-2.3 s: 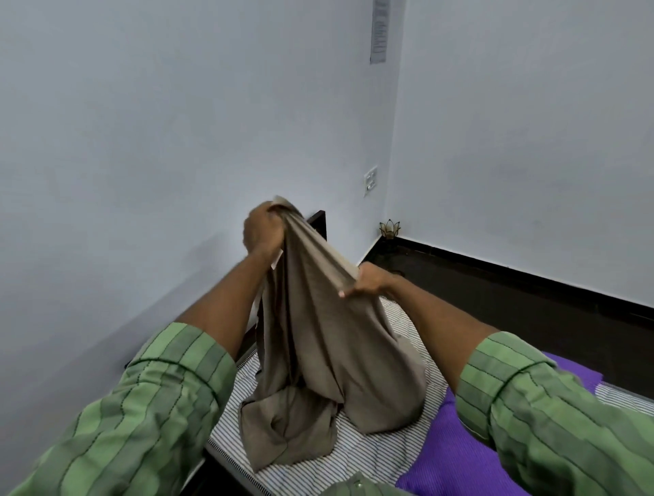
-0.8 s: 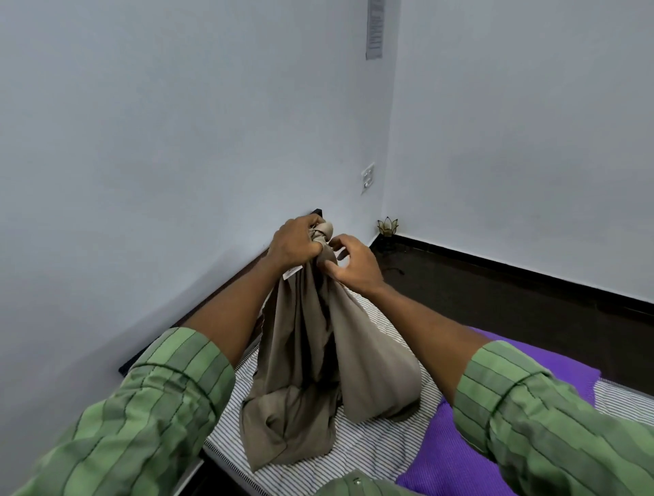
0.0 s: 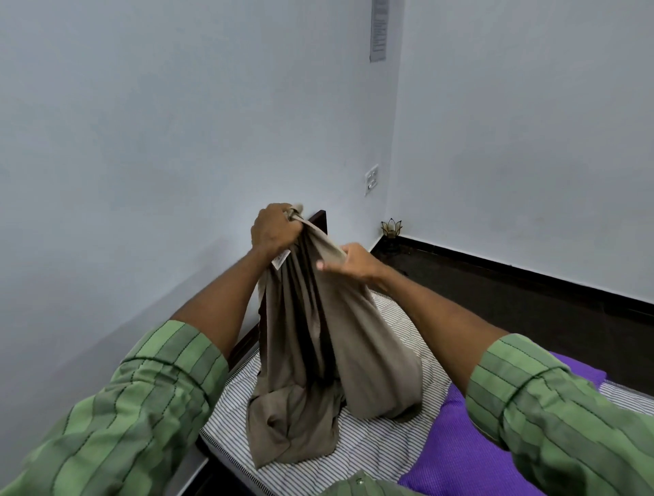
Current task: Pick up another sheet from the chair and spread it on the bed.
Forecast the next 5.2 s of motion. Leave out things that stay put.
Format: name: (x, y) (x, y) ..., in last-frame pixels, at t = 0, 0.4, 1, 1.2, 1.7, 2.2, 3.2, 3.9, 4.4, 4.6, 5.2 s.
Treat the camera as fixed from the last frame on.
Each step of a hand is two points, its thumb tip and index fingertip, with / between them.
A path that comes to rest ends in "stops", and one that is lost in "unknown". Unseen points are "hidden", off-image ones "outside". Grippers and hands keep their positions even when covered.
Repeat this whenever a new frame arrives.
beige bed sheet: (325, 353) (332, 350) (326, 350) (335, 338) (326, 341) (343, 333) (329, 369) (350, 362) (345, 365) (356, 374) (352, 372)
left hand: (293, 226)/(298, 226) (276, 236)/(270, 236) (303, 235)/(300, 232) (309, 241)/(299, 242) (271, 221)/(269, 221) (286, 232)/(289, 243) (277, 298)/(265, 292) (248, 318)/(251, 307) (267, 397)/(262, 392) (279, 408)/(267, 400) (296, 400)/(295, 382)
right hand: (317, 267)/(334, 271) (380, 268)/(382, 264) (367, 276)/(373, 285) (372, 222)/(372, 221) (392, 310)/(403, 302) (420, 242)/(408, 250) (327, 257)/(328, 258) (274, 333)/(282, 332) (288, 403)/(294, 411) (303, 423)/(327, 424) (309, 428)/(313, 434)

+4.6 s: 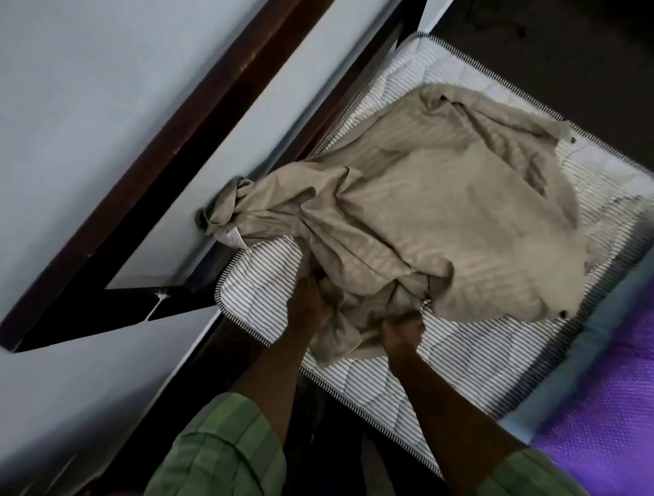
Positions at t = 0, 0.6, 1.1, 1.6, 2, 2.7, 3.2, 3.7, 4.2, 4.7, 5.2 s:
beige bed sheet: (429, 220) (429, 220) (430, 234) (425, 238) (419, 237) (416, 230) stops
stacked purple and blue pillows: (613, 409) (613, 409) (613, 409) (613, 409) (613, 409) (613, 409) (635, 380) outside outside outside outside
left hand: (337, 296)/(314, 274) (369, 298)/(366, 268) (348, 309)/(342, 281) (337, 290)/(337, 277) (480, 362)/(488, 335) outside (652, 379)/(589, 327) outside outside outside outside
right hand: (374, 321)/(406, 317) (389, 338)/(391, 340) (426, 335)/(415, 327) (440, 352)/(451, 356) (489, 364)/(511, 363) outside outside outside outside outside outside

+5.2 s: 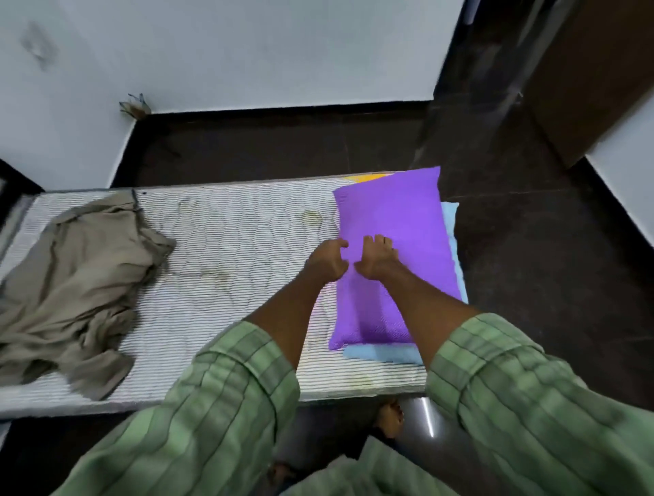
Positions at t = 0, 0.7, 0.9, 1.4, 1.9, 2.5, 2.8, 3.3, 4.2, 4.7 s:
beige bed sheet: (82, 291) (82, 291) (82, 291) (82, 291) (101, 290) (93, 292) (95, 292) (103, 299) (115, 288) (85, 293)
left hand: (343, 265)/(342, 248) (88, 330)/(96, 314) (33, 354)/(41, 343) outside (27, 370)/(37, 358) (16, 354)/(20, 345) outside (35, 370)/(36, 363) (4, 369)/outside outside
right hand: (356, 265)/(368, 244) (100, 318)/(122, 301) (39, 343)/(58, 334) outside/(17, 378) (69, 370)/(70, 362) (39, 370)/(35, 366) (66, 380)/(74, 378) (84, 390)/(75, 381) (4, 359)/(5, 354) outside

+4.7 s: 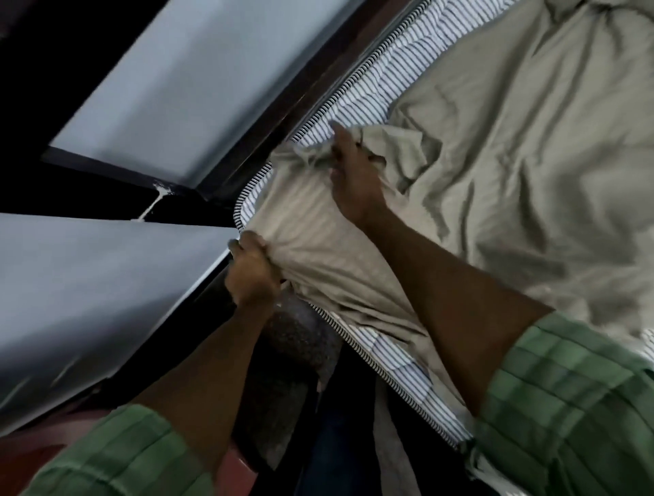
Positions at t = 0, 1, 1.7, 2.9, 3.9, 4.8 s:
beige bed sheet: (490, 194) (482, 209) (491, 199) (499, 162) (490, 108) (517, 140)
left hand: (274, 267)/(259, 247) (291, 215)/(301, 191) (424, 103)/(414, 92) (560, 1)/outside outside outside
right hand: (335, 170)/(334, 134) (359, 186)/(362, 184) (456, 89)/(470, 47) outside outside outside

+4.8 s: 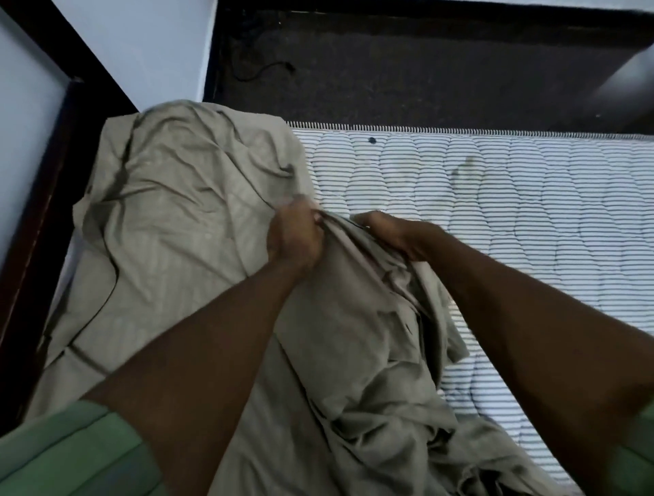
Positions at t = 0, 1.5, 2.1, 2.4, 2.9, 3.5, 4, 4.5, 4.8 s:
beige bed sheet: (276, 297) (295, 340) (381, 346) (450, 378) (447, 381) (475, 371) (413, 348) (382, 349) (388, 383)
left hand: (311, 219)/(309, 214) (415, 313)/(414, 315) (516, 304)/(506, 286) (541, 250)/(514, 258) (493, 213)/(478, 219) (573, 208)/(573, 210) (492, 330)/(477, 314) (467, 393)/(472, 365) (525, 458)/(516, 411)
right hand: (354, 222)/(351, 247) (478, 307)/(453, 324) (543, 359)/(517, 357) (604, 388)/(617, 391) (623, 420)/(576, 401) (618, 397)/(614, 401) (606, 357)/(565, 355) (591, 421)/(574, 427) (617, 453)/(573, 445)

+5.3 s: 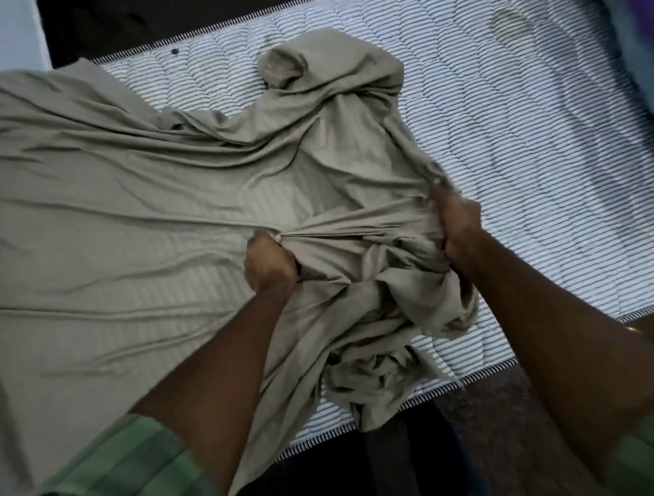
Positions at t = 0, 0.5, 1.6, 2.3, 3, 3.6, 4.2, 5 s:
beige bed sheet: (215, 235) (240, 230) (284, 240) (290, 264) (311, 301) (347, 304) (367, 270) (381, 266)
left hand: (271, 245)/(272, 241) (354, 258)/(350, 253) (372, 296)/(367, 280) (426, 359)/(400, 314) (438, 446)/(420, 437) (497, 361)/(483, 357) (500, 326)/(497, 324) (472, 310)/(469, 304)
right hand: (425, 177)/(425, 197) (410, 225)/(391, 248) (473, 244)/(464, 235) (487, 306)/(470, 310) (604, 271)/(579, 278) (562, 307)/(593, 293) (582, 254)/(571, 249) (548, 214)/(544, 211)

